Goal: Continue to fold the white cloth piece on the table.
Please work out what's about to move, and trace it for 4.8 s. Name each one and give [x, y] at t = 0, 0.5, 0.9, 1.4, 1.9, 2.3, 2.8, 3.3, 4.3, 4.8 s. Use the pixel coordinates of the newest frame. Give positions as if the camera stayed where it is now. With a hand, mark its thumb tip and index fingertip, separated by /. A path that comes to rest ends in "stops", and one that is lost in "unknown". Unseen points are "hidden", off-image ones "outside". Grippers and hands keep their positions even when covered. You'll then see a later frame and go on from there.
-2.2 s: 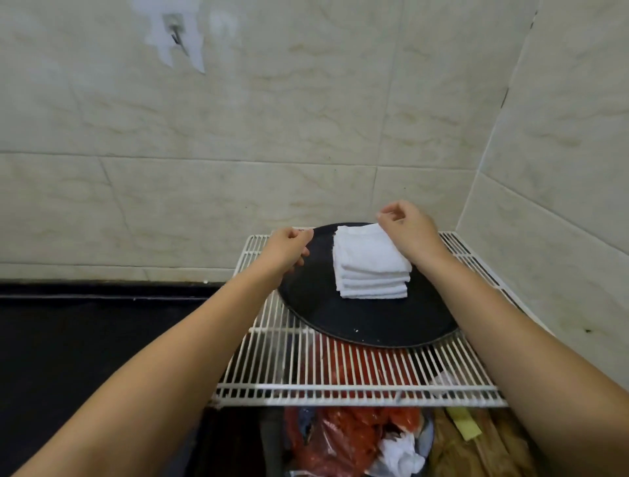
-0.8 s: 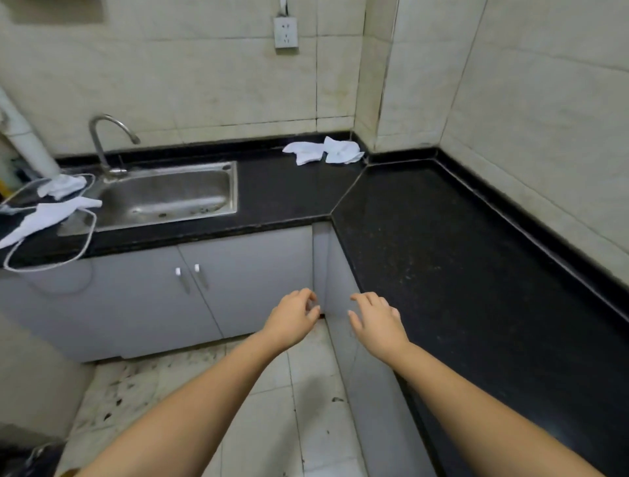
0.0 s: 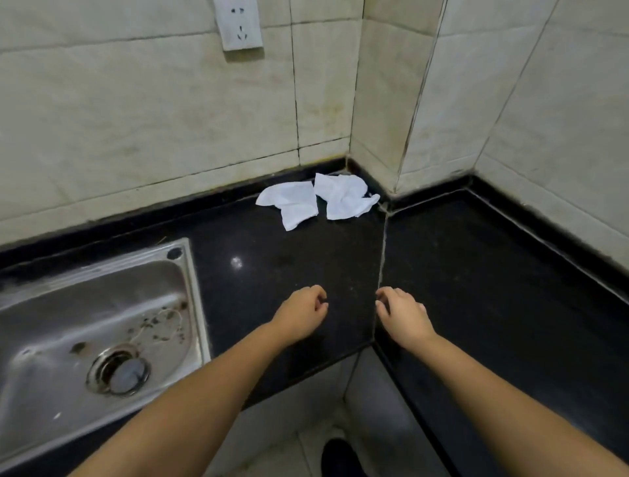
white cloth: [350, 200] [348, 193] [347, 195] [329, 235] [292, 219] [295, 313] [296, 302] [299, 309] [301, 280] [311, 294]
left hand: [326, 303]/[325, 299] [334, 220]/[337, 216] [334, 216]/[335, 215] [283, 240]/[289, 243] [230, 204]/[239, 200] [249, 340]/[254, 341] [246, 286]/[247, 288] [329, 285]/[345, 283] [289, 304]/[288, 301] [296, 292]/[295, 290]
right hand: [378, 299]/[376, 292] [356, 216]/[354, 212] [352, 228]/[352, 224] [360, 242]/[355, 247] [337, 180]/[343, 190] [351, 312]/[362, 316] [335, 280]/[339, 284] [343, 303]/[351, 303] [330, 302]/[328, 294] [331, 291]/[331, 291]

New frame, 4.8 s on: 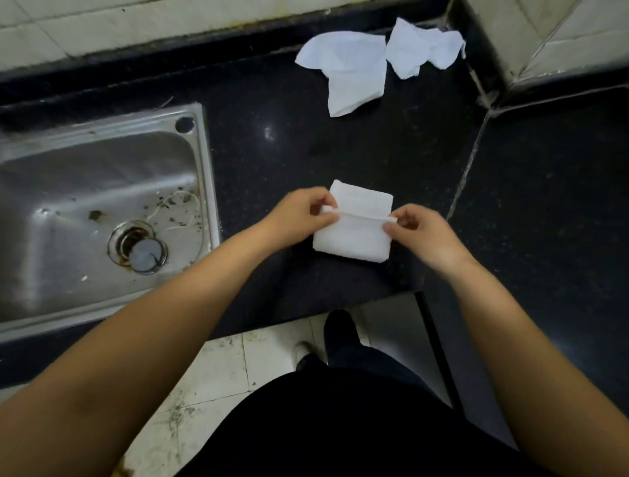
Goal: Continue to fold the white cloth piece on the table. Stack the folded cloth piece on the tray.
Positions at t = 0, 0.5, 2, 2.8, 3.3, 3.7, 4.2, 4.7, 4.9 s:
white cloth: [355, 223] [359, 219] outside hidden hidden hidden hidden hidden hidden
left hand: [335, 216]/[334, 214] [347, 187]/[343, 177] outside unknown
right hand: [382, 224]/[383, 223] [393, 196]/[398, 191] outside unknown

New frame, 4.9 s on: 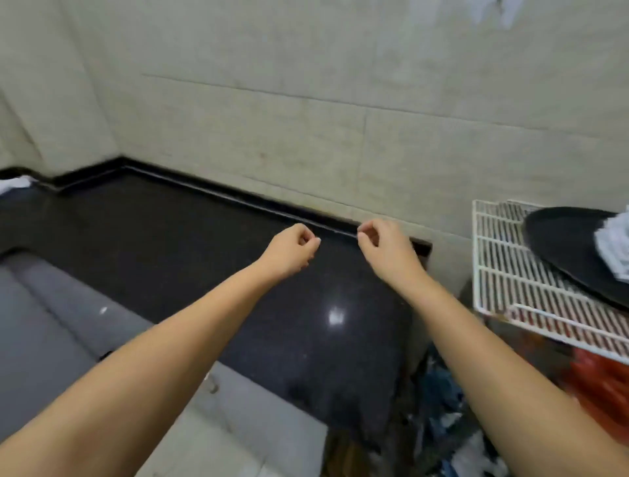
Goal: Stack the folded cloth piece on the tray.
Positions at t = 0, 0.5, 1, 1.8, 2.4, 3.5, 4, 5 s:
white cloth: [20, 182] [20, 182] [20, 182] [20, 182] [8, 186] outside outside outside
left hand: [318, 238]/[315, 245] [29, 322]/[29, 328] outside outside outside outside outside outside
right hand: [358, 234]/[357, 233] [89, 313]/[98, 305] [15, 262]/[25, 260] outside [7, 192]/[4, 188] outside outside outside

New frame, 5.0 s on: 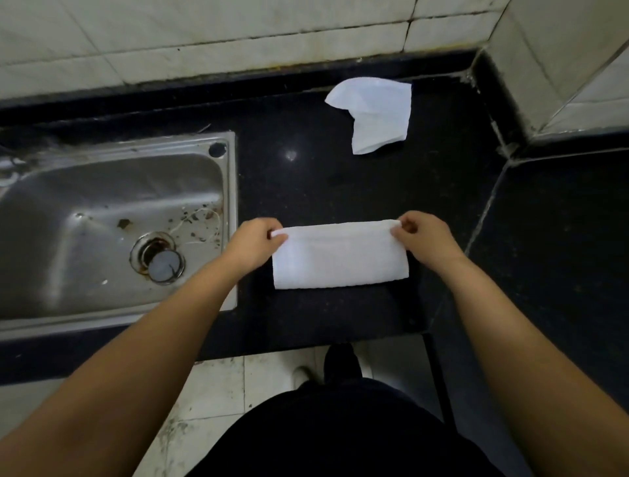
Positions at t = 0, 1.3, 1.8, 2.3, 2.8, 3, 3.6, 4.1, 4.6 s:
white cloth: [340, 255] [389, 139] [360, 269] [365, 246] [365, 247] [365, 246] [384, 305] outside hidden
left hand: [285, 233]/[284, 240] [361, 121]/[357, 114] [334, 296]/[334, 294] [348, 217]/[345, 217] [343, 232]/[325, 219] [343, 229]/[336, 225] [366, 281]/[376, 272] outside unknown
right hand: [395, 225]/[394, 231] [432, 118]/[434, 110] [388, 307]/[381, 294] [398, 224]/[397, 219] [385, 242]/[404, 237] [390, 242]/[394, 238] [409, 314]/[410, 313] outside unknown

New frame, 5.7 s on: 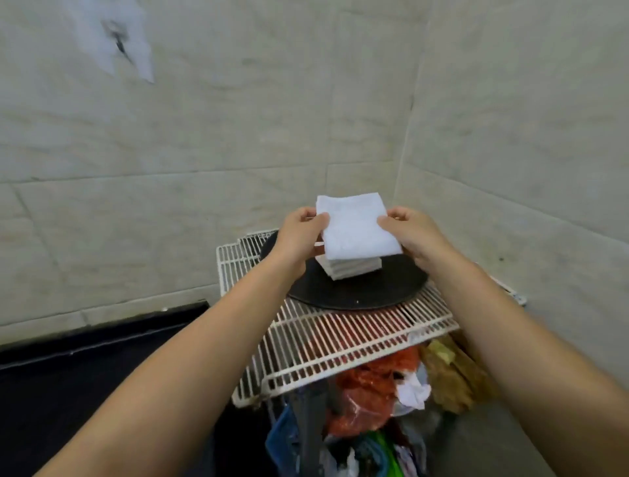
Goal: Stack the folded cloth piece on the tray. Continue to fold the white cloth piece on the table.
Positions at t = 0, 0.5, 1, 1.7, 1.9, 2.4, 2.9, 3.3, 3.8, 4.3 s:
left hand: [326, 215]/[329, 218] [323, 219]/[321, 224] [250, 218]/[251, 222] unknown
right hand: [377, 220]/[375, 220] [362, 218]/[358, 216] [283, 197]/[281, 187] unknown

